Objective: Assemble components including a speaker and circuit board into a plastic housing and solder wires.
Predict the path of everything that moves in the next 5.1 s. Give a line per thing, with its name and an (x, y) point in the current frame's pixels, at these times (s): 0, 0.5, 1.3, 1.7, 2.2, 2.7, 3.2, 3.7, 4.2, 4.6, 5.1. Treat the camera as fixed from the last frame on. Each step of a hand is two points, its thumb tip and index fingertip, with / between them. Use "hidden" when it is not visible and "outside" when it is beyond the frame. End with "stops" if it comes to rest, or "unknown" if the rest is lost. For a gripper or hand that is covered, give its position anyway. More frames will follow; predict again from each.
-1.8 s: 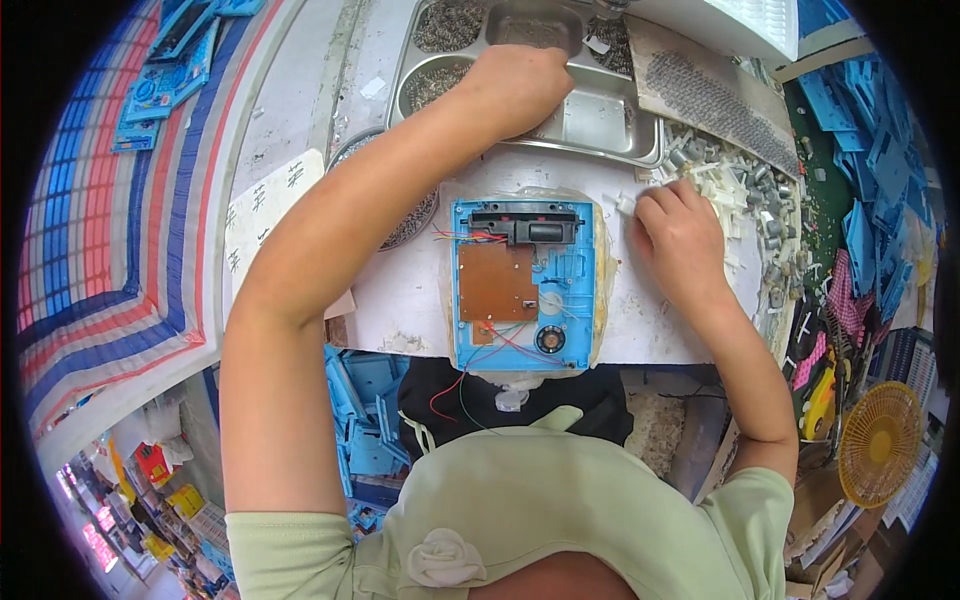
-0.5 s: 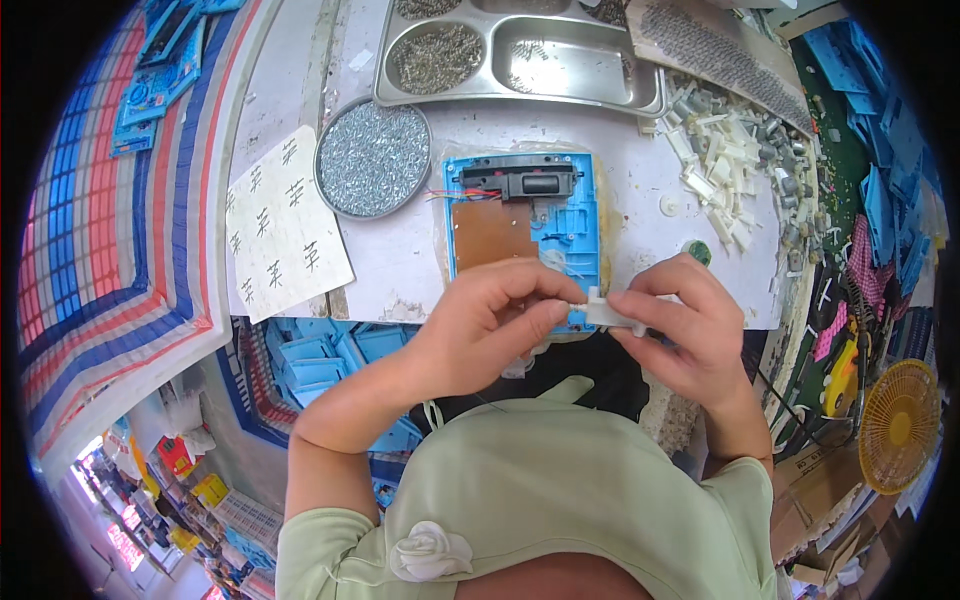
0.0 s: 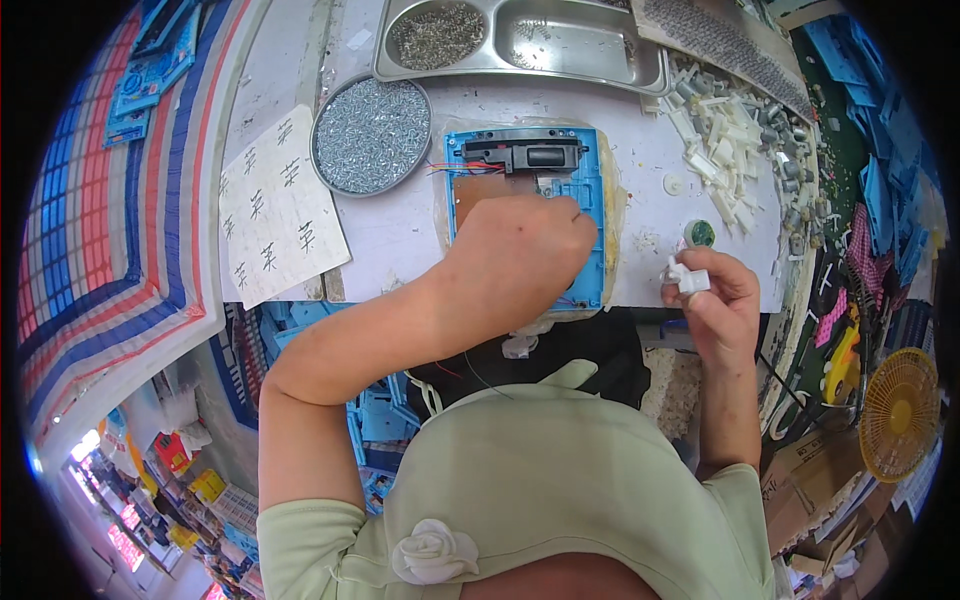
white plastic mechanism part: (687, 277) (654, 250) (571, 237) (580, 240) stops
small silver motor: hidden hidden hidden hidden (802, 193) (701, 220) (721, 214) (739, 210) (731, 234) (708, 237) (623, 270)
left hand: (572, 254)/(573, 241) (567, 250)/(565, 240) (533, 226)/(528, 220) (516, 231)/(516, 223) (542, 215)/(549, 192) (679, 247)/(662, 232) (707, 233)/(724, 222) (644, 24)/(623, 14) (694, 44)/(687, 36) (600, 282)/(612, 269) (586, 295)/(588, 248)
right hand: (690, 303)/(681, 254) (659, 277)/(663, 234) (601, 256)/(592, 227) (632, 256)/(626, 219) (782, 180)/(804, 167) (692, 258)/(712, 198) (732, 216)/(719, 180) (757, 227)/(740, 174) (723, 253)/(725, 215) (709, 252)/(701, 219) (622, 296)/(611, 236)

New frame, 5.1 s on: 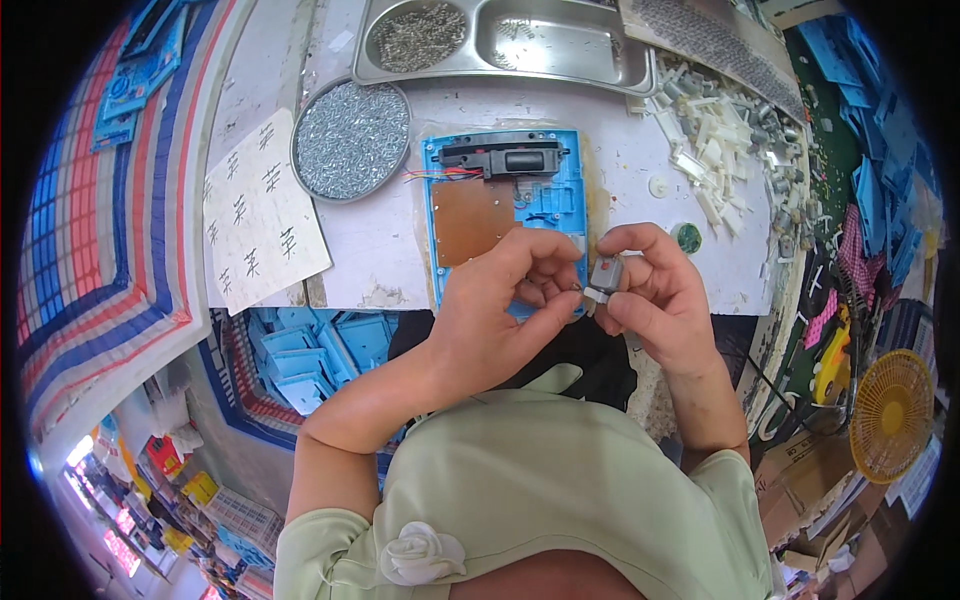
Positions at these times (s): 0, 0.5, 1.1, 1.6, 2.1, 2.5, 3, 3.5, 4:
small silver motor: (605, 276) (598, 290) (574, 296) (618, 212) (564, 202) (561, 200) hidden hidden hidden
thin blue wire: hidden hidden hidden hidden (449, 178) (487, 200) stops
thin yellow wire: hidden hidden hidden hidden hidden (493, 201) (521, 214) (548, 190) (533, 193)
left hand: (567, 301)/(569, 254) (564, 297)/(567, 276) (548, 302)/(545, 289) (545, 277)/(544, 240) (450, 206)/(439, 176) (489, 246)/(493, 228) (492, 240)/(487, 202) (539, 216)/(549, 179) (467, 224)/(469, 202)
right hand: (604, 302)/(593, 240) (587, 307)/(601, 235) (581, 312)/(582, 290) (616, 234)/(623, 200) (584, 214)/(580, 187) (576, 209)/(567, 184) (546, 204)/(542, 195) (563, 203)/(570, 188) (558, 206)/(562, 190)

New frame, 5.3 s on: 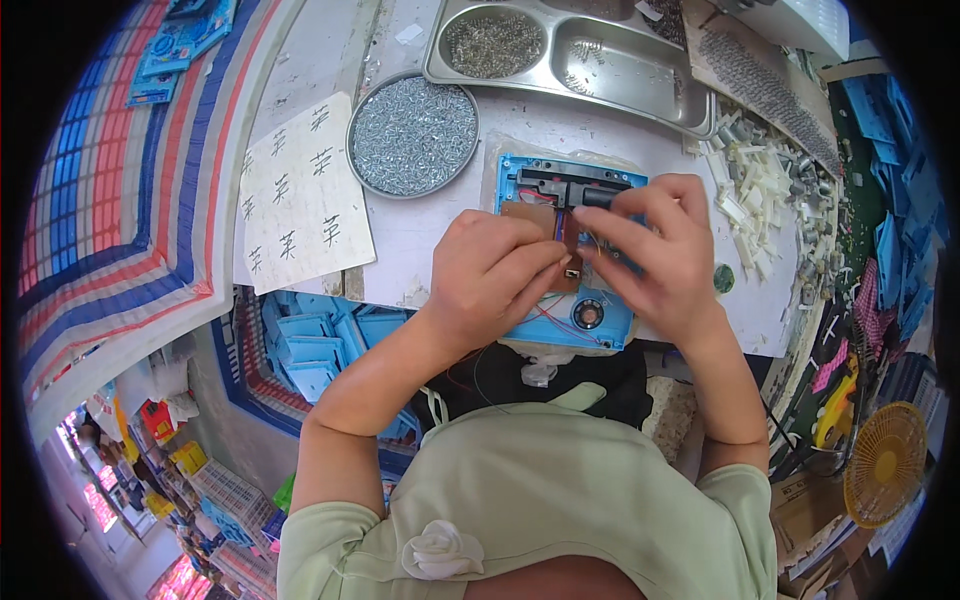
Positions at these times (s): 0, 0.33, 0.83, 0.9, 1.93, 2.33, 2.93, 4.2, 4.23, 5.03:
thin blue wire: (561, 226) (559, 231) (557, 239) (555, 250) (545, 205) (545, 242) (549, 251) hidden hidden hidden
thin yellow wire: (583, 237) (570, 255) hidden hidden hidden (574, 219) (571, 234) (581, 222) (581, 222) (595, 227)
left hand: (555, 264)/(560, 251) (550, 279)/(564, 261) (531, 297)/(557, 272) (531, 297)/(557, 272) (531, 203)/(521, 202) (524, 277)/(525, 270) (529, 282)/(530, 277) (561, 284)/(551, 239) (559, 281)/(550, 238) (574, 233)/(578, 221)
right hand: (602, 250)/(599, 227) (584, 252)/(569, 224) (589, 250)/(582, 228) (584, 256)/(575, 233) (579, 258)/(564, 226) (602, 245)/(603, 228) (615, 276)/(601, 246) (604, 249)/(601, 231) (605, 249)/(602, 230) (598, 244)/(612, 245)

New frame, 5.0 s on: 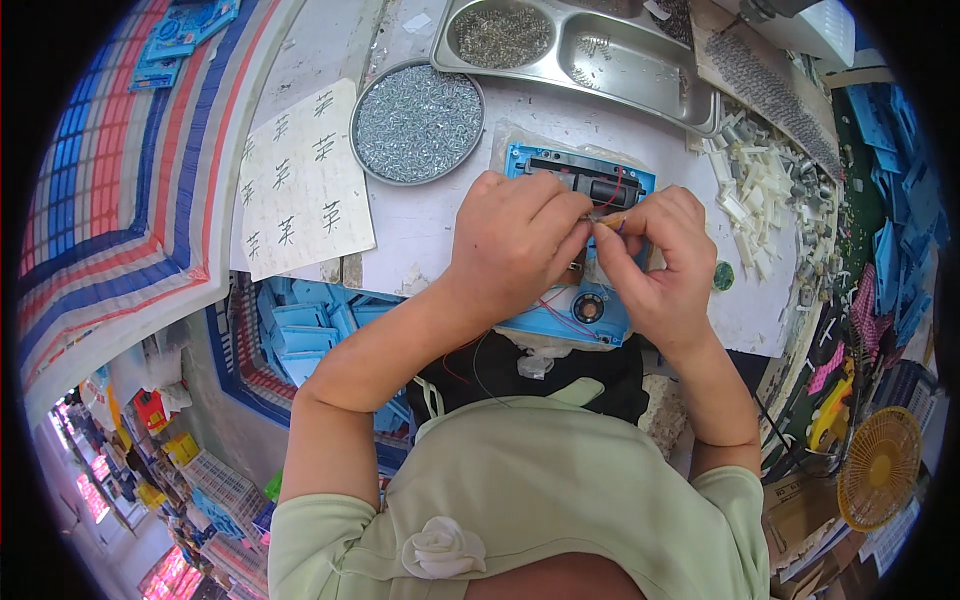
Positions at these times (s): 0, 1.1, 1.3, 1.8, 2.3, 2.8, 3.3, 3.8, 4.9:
black soldering iron: hidden hidden hidden hidden hidden hidden hidden (686, 233) (707, 352)
thin yellow wire: (597, 219) (577, 226) (585, 226) (604, 227) (615, 233) (624, 240) (623, 238) (630, 235) (628, 246)
left hand: (576, 224)/(581, 213) (575, 229)/(579, 214) (579, 236)/(586, 224) (583, 229)/(589, 220) (593, 244)/(617, 232) (603, 243)/(612, 233) (598, 237)/(607, 227) (610, 240)/(614, 228) (600, 253)/(614, 241)
right hand: (600, 236)/(614, 237) (564, 278)/(562, 257) (597, 285)/(599, 265) (617, 239)/(626, 227) (577, 307)/(580, 297) (842, 406)/(840, 398) (818, 461)/(838, 432) (633, 246)/(673, 178) (677, 340)/(700, 320)

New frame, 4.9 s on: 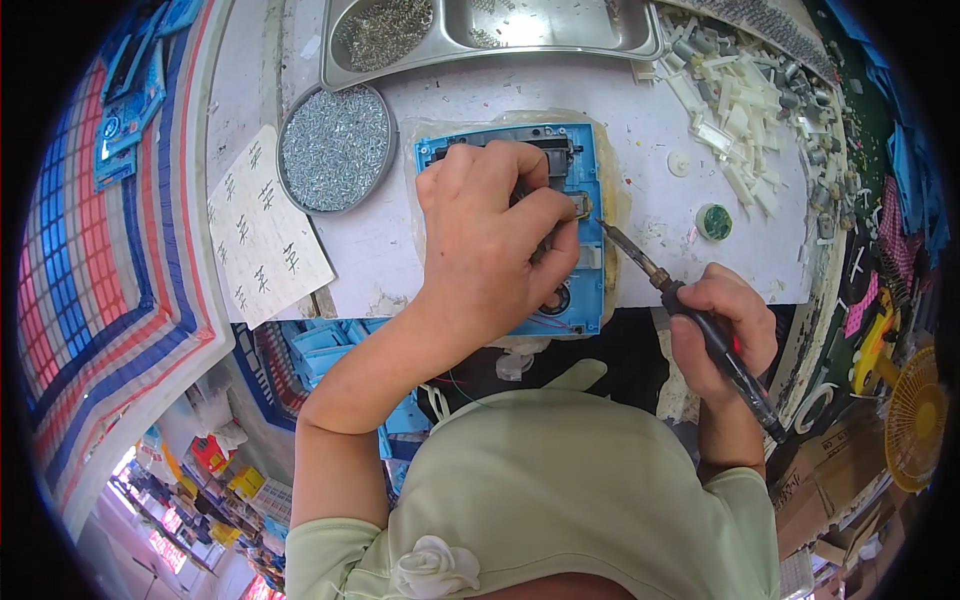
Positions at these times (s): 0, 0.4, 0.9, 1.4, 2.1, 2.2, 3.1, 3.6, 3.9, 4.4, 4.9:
black soldering iron: (702, 327) (699, 326) (694, 325) (690, 325) (707, 318) (708, 319) (696, 309) (691, 309) (684, 311) (691, 311) (698, 315)
left hand: (555, 230)/(563, 215) (556, 231)/(562, 214) (557, 231)/(565, 212) (556, 231)/(566, 213) (553, 229)/(559, 211) (556, 225)/(559, 211) (555, 210)/(565, 196) stops
right hand: (664, 316)/(686, 290) (661, 314)/(682, 287) (655, 310)/(674, 287) (651, 314)/(672, 291) (673, 306)/(694, 286) (673, 308)/(694, 284) (655, 295)/(677, 271) (648, 293)/(669, 269) (643, 294)/(661, 275) (653, 295)/(673, 277) (660, 299)/(684, 279)

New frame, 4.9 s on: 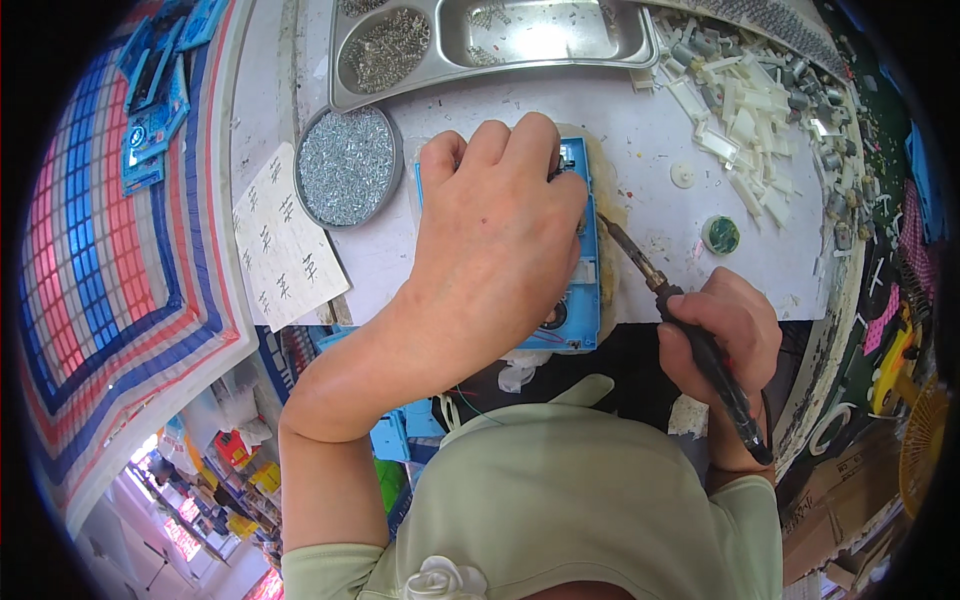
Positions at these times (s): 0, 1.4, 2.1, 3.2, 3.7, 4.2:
black soldering iron: (694, 333) (703, 321) (566, 173) (585, 158) (575, 164) (643, 168)
thin red wire: hidden (458, 194) (513, 193) (535, 196) (530, 198) (527, 196)
left hand: (550, 222)/(556, 210) (506, 250)/(522, 236) (502, 206)/(502, 197) (516, 213)/(517, 206) (515, 214)/(518, 210) (508, 216)/(501, 212)
right hand: (657, 316)/(678, 296) (670, 306)/(690, 287) (523, 208)/(515, 114) (531, 200)/(539, 94) (533, 202)/(525, 97) (584, 185)/(594, 107)

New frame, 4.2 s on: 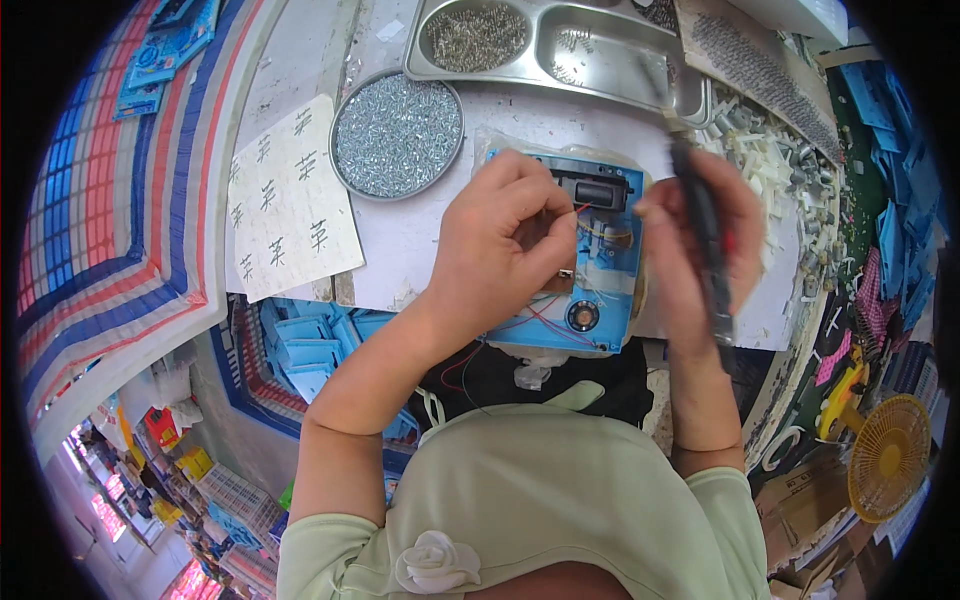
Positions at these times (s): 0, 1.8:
black soldering iron: (699, 210) (673, 321)
right hand: (645, 211)/(676, 154) (643, 316)/(659, 295)

